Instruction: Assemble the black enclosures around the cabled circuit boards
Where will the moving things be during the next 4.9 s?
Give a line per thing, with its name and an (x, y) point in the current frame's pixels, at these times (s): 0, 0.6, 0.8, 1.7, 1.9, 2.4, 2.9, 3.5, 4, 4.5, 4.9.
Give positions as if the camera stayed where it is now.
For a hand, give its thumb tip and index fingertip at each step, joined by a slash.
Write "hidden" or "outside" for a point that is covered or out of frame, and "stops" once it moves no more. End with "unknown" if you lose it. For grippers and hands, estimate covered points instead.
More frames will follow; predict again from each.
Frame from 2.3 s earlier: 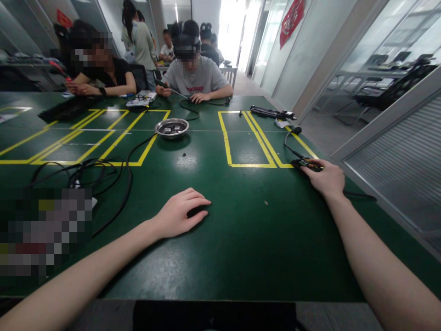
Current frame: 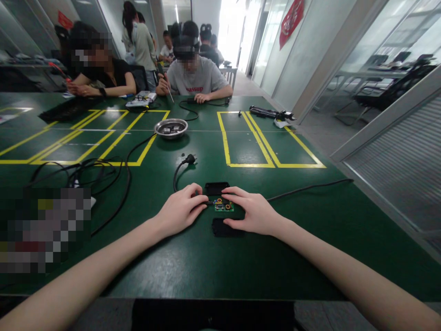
green circuit board with black cables: (223, 205) (219, 203) (219, 202) (220, 219) (217, 211) stops
left hand: (204, 205)/(208, 203) (200, 202)/(203, 201) (200, 203)/(203, 202) (199, 216)/(201, 219) (197, 210)/(199, 211) (197, 208)/(199, 208) (197, 210)/(200, 211) (197, 209)/(201, 207) (200, 209)/(208, 208) stops
right hand: (225, 221)/(218, 199) (226, 217)/(221, 192) (238, 202)/(240, 199) (240, 213)/(245, 218) (238, 208)/(241, 213) (238, 202)/(240, 206) (237, 200)/(242, 211) (234, 205)/(238, 212) (234, 211)/(231, 211) stops

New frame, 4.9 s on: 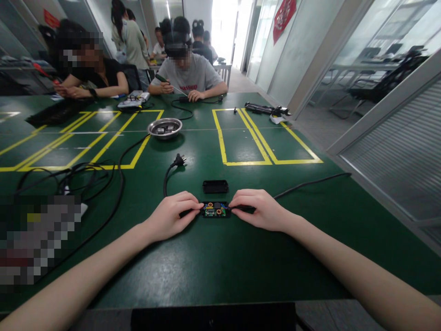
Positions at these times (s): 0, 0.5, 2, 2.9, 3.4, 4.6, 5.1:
black enclosure cover half: (215, 186) (215, 186) (214, 195) (216, 196) (216, 200) (217, 209) (217, 207)
left hand: (198, 210)/(204, 212) (200, 210)/(200, 217) (201, 199)/(203, 195) (204, 199)/(208, 192) (202, 196)/(209, 198) (206, 221)/(204, 211) (207, 218)/(208, 209)
right hand: (232, 210)/(230, 212) (232, 209)/(235, 216) (227, 199)/(223, 190) (229, 200)/(224, 194) (230, 203)/(226, 200) (233, 210)/(232, 215) (229, 227)/(218, 210)

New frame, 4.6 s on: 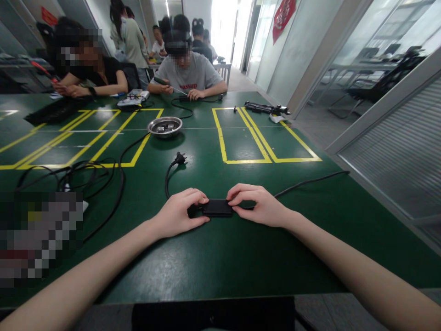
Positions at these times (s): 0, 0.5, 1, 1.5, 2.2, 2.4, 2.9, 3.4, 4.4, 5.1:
black enclosure base half: (218, 214) (217, 213) (215, 213) (212, 217) (215, 215) (215, 216) (215, 215) (225, 205) (291, 160) (296, 159)
black enclosure cover half: (218, 206) (217, 205) (215, 207) (212, 210) (215, 210) (215, 211) (215, 210) (225, 199) (291, 155) (296, 154)
left hand: (207, 218)/(205, 209) (207, 215)/(208, 207) (213, 215)/(213, 204) (218, 223)/(215, 203) (212, 218)/(208, 208) (213, 218)/(213, 205) (215, 219)/(213, 208) (209, 213)/(215, 189) (204, 214)/(214, 206) (204, 214)/(214, 207)
right hand: (233, 208)/(232, 212) (229, 224)/(218, 207) (220, 216)/(215, 205) (223, 221)/(213, 208) (219, 221)/(214, 205) (219, 220)/(218, 210) (221, 218)/(218, 208) (227, 207)/(214, 191) (285, 158)/(288, 150) (288, 157)/(301, 148)

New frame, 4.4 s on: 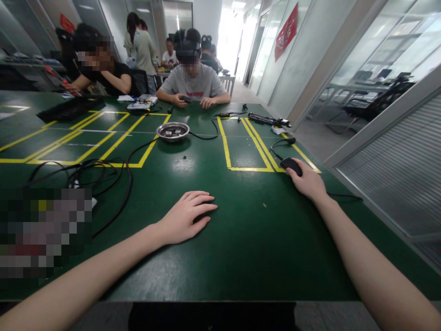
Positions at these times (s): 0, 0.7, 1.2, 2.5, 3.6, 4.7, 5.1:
green circuit board with black cables: hidden hidden hidden hidden (300, 169) (227, 219) (227, 214)
black enclosure base half: (291, 170) (297, 169) (297, 169) hidden hidden (224, 241) (224, 241)
black enclosure cover half: (291, 165) (297, 164) (295, 164) hidden (288, 169) (218, 198) (218, 198)
left hand: (208, 217)/(218, 210) (207, 217)/(217, 212) (208, 217)/(217, 212) (208, 218)/(217, 214) (207, 220)/(217, 214) (214, 234)/(221, 206) (213, 232)/(219, 209)
right hand: (287, 168)/(289, 160) (289, 167)/(302, 159) (295, 167)/(298, 162) unknown

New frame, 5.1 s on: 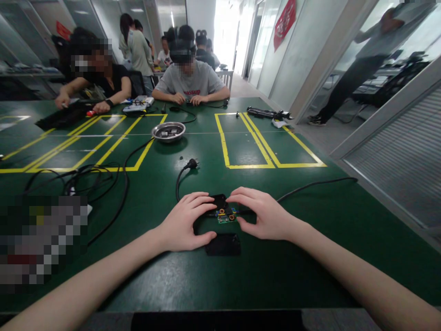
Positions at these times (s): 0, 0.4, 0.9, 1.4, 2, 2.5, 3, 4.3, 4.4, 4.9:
green circuit board with black cables: (227, 215) (216, 219) (213, 216) (214, 212) (212, 211) (212, 212) (211, 210) stops
black enclosure base half: (223, 245) (223, 245) (217, 234) (218, 235) (214, 236) (214, 232) (212, 226) (210, 222) stops
black enclosure cover half: (216, 200) (216, 200) (216, 199) (215, 196) (215, 195) (214, 194) stops
left hand: (212, 234)/(218, 210) (211, 232)/(216, 206) (205, 228)/(215, 209) (207, 224)/(215, 207) (205, 227)/(217, 202) (211, 222)/(213, 207) (211, 216)/(215, 206) (190, 207)/(190, 207) (189, 209)/(190, 210) (192, 221)/(195, 211)
right hand: (239, 218)/(226, 207) (231, 218)/(233, 221) (227, 213)/(228, 216) (227, 211)/(227, 213) (227, 209)/(228, 211) (227, 209)/(229, 211) (226, 207)/(228, 210) stops

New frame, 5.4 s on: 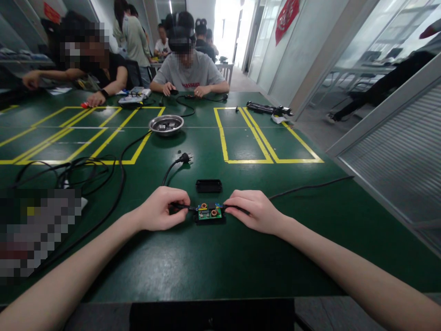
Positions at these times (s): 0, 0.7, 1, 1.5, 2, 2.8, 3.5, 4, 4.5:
black enclosure cover half: (209, 186) (209, 186) (209, 186) (209, 186) (209, 186) (213, 194) (215, 195) (214, 197) (215, 200)
left hand: (186, 210)/(184, 214) (188, 213)/(184, 217) (189, 211)/(185, 215) (194, 208)/(193, 213) (193, 192)/(195, 191) (200, 197)/(202, 202) (201, 201)/(209, 195) (200, 201)/(208, 198) (208, 222)/(209, 200)
right hand: (226, 209)/(223, 210) (224, 211)/(224, 211) (227, 203)/(229, 210) (229, 200)/(232, 206) (229, 192)/(222, 188) (225, 197)/(215, 187) (226, 196)/(218, 193) (226, 199)/(219, 196) (225, 202)/(221, 199)

